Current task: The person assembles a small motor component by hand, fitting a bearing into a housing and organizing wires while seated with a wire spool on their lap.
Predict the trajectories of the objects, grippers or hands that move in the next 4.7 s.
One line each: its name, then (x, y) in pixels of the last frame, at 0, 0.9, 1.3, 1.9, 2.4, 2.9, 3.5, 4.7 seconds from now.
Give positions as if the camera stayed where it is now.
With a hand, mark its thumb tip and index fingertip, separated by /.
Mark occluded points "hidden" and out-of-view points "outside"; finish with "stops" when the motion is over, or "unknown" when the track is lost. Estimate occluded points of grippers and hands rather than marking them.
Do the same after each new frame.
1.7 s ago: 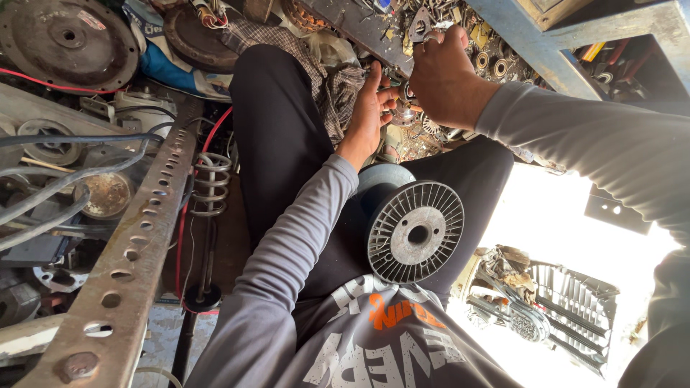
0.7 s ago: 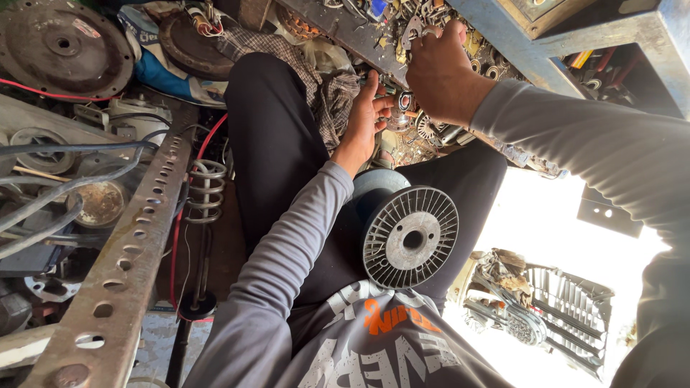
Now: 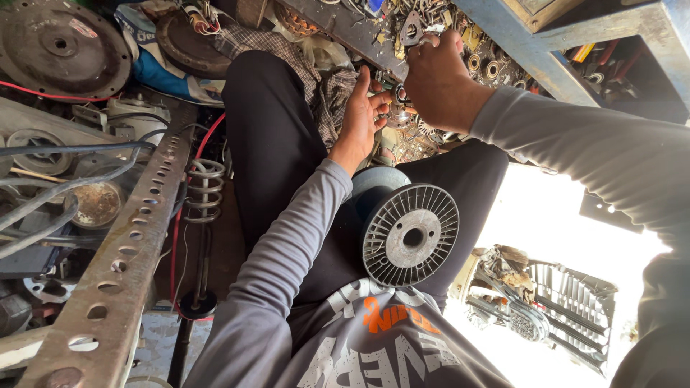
small steel ball bearing: (401, 94) (379, 102) (385, 117) (308, 115) (306, 102) (304, 86) (294, 86) (346, 116)
small oil bottle with nozzle: hidden (430, 107) (543, 213) (491, 229) hidden hidden hidden hidden
brown checkered rag: (310, 75) (310, 75) (310, 75) (310, 75) (310, 75) (310, 75) (266, 84) (351, 95)
left hand: (363, 71)/(376, 90) (341, 80)/(362, 94) (336, 96)/(368, 114) (276, 82)/(304, 112) (332, 73)/(346, 94) (257, 73)/(288, 81) (260, 76)/(273, 85) (337, 114)/(329, 113)
right hand: (429, 103)/(432, 86) (422, 129)/(433, 97) (521, 221)/(550, 213) (488, 227)/(494, 238) (496, 238)/(502, 248) (414, 189)/(413, 182) (304, 114)/(304, 111) (380, 129)/(383, 112)

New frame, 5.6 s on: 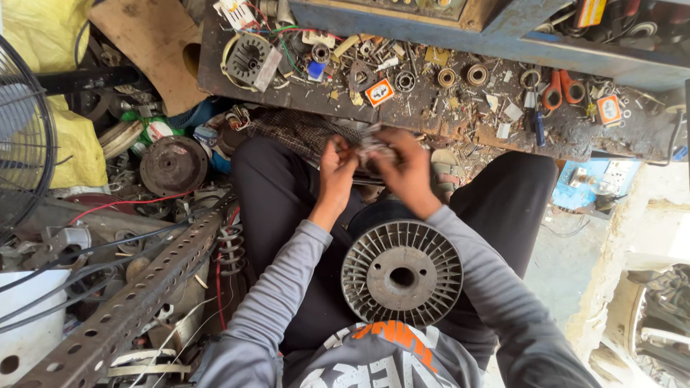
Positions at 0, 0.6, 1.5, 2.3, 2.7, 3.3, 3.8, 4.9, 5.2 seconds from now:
small steel ball bearing: (356, 152) (354, 156) (348, 155) (344, 140) (345, 143) (344, 146) (351, 145) (356, 152) (356, 155)
left hand: (356, 150)/(347, 147) (348, 152)/(341, 150) (336, 144)/(331, 150) (336, 145)/(327, 147) (333, 145)/(326, 145) (333, 144)/(326, 144) (335, 150)/(330, 141) (340, 150)/(337, 148) (342, 150)/(339, 148)
right hand: (378, 153)/(381, 138) (367, 147)/(371, 139) (385, 152)/(387, 141) (367, 161)/(378, 151) (374, 154)/(382, 158) (364, 157)/(366, 147) (368, 166)/(369, 134) (368, 153)/(372, 132) (366, 156)/(368, 135)

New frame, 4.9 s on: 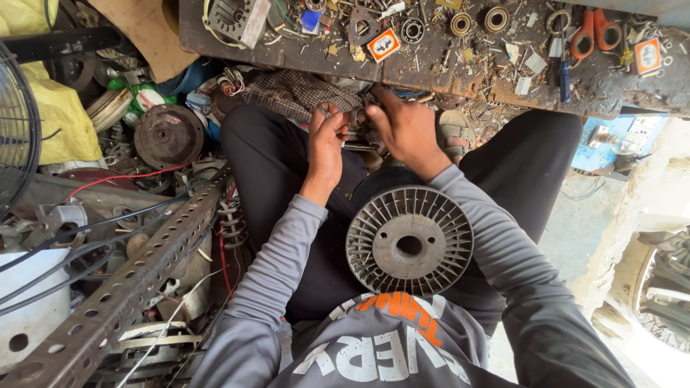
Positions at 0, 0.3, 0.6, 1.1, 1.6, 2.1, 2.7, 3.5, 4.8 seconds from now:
small steel ball bearing: (355, 119) (355, 121) (357, 123) (357, 121) (358, 123) (358, 122) (359, 124) (360, 118) (372, 121)
left hand: (337, 116)/(334, 114) (340, 117)/(337, 114) (341, 117)/(339, 114) (342, 117)/(339, 115) (342, 118)/(338, 116) (343, 119)/(338, 117) (343, 120)/(338, 115) (356, 116)/(347, 115) (357, 117)/(348, 118)
right hand: (367, 120)/(372, 95) (366, 123)/(367, 99) (358, 138)/(353, 100) (366, 120)/(367, 93) (362, 133)/(369, 91) (357, 141)/(358, 99) (365, 135)/(371, 102) (366, 126)/(374, 92) (365, 144)/(380, 94)

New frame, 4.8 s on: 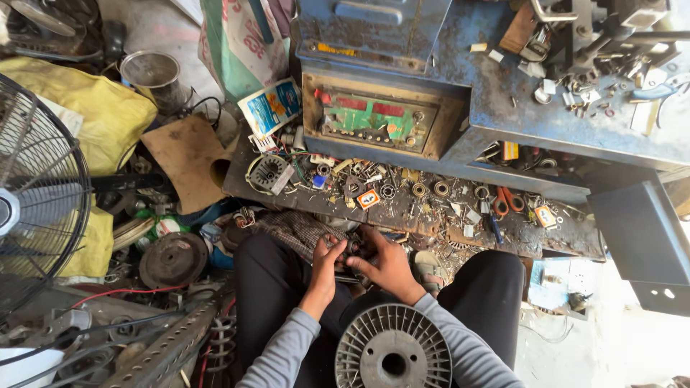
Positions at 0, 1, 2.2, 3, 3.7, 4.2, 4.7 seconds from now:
small steel ball bearing: (354, 247) (351, 245) (351, 244) (353, 242) (353, 242) (354, 243) (338, 244)
left hand: (342, 243)/(335, 243) (340, 239)/(334, 241) (325, 234)/(335, 239) (321, 230)/(334, 237) (323, 230)/(334, 237) (325, 231)/(334, 239) (331, 233)/(326, 236)
right hand: (349, 261)/(361, 225) (347, 256)/(353, 224) (349, 247)/(360, 217) (343, 252)/(352, 216) (345, 252)/(350, 213) (349, 242)/(361, 211) (378, 246)/(379, 229)

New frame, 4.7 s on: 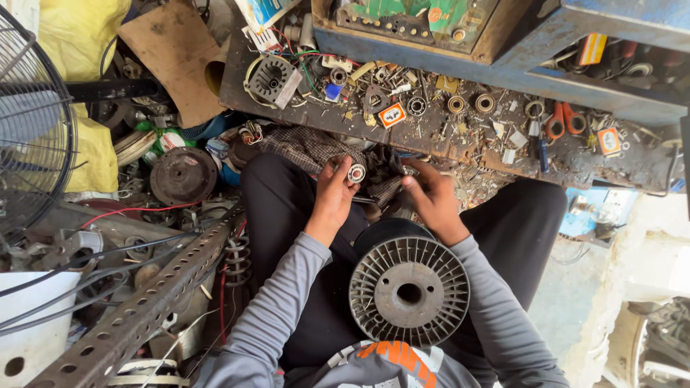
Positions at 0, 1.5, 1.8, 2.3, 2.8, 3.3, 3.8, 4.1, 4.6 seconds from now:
small steel ball bearing: (356, 172) (355, 168) (377, 172) (380, 173) (381, 173) (383, 176) (371, 165) (376, 172) (377, 172)
left hand: (348, 160)/(342, 163) (348, 163)/(341, 157) (365, 185)/(358, 156) (364, 192)/(361, 164) (362, 191)/(359, 165) (364, 194)/(361, 168) (355, 188)/(351, 162) (357, 191)/(353, 163) (359, 192)/(357, 165)
right hand: (403, 177)/(405, 158) (393, 188)/(396, 170) (386, 194)/(390, 161) (381, 184)/(393, 165) (383, 184)/(394, 165) (381, 192)/(392, 166) (378, 178)/(383, 165) (376, 184)/(385, 158) (377, 178)/(383, 169)

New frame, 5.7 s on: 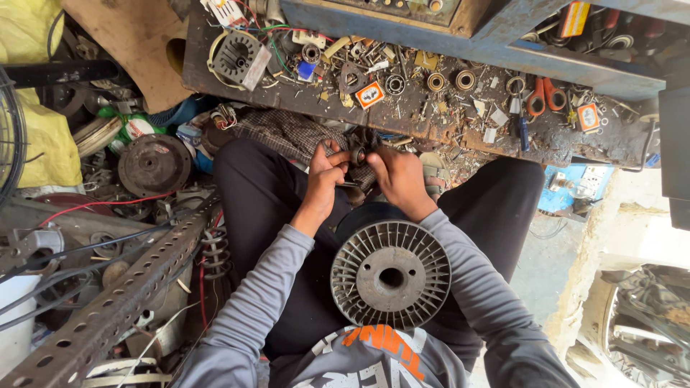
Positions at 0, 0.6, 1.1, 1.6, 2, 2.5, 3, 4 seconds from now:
right hand: (362, 164)/(369, 148) (357, 161)/(367, 153) (349, 162)/(366, 155) (356, 158)/(371, 145) (348, 171)/(361, 149) (351, 161)/(360, 150) (344, 171)/(357, 146) (349, 171)/(357, 143)

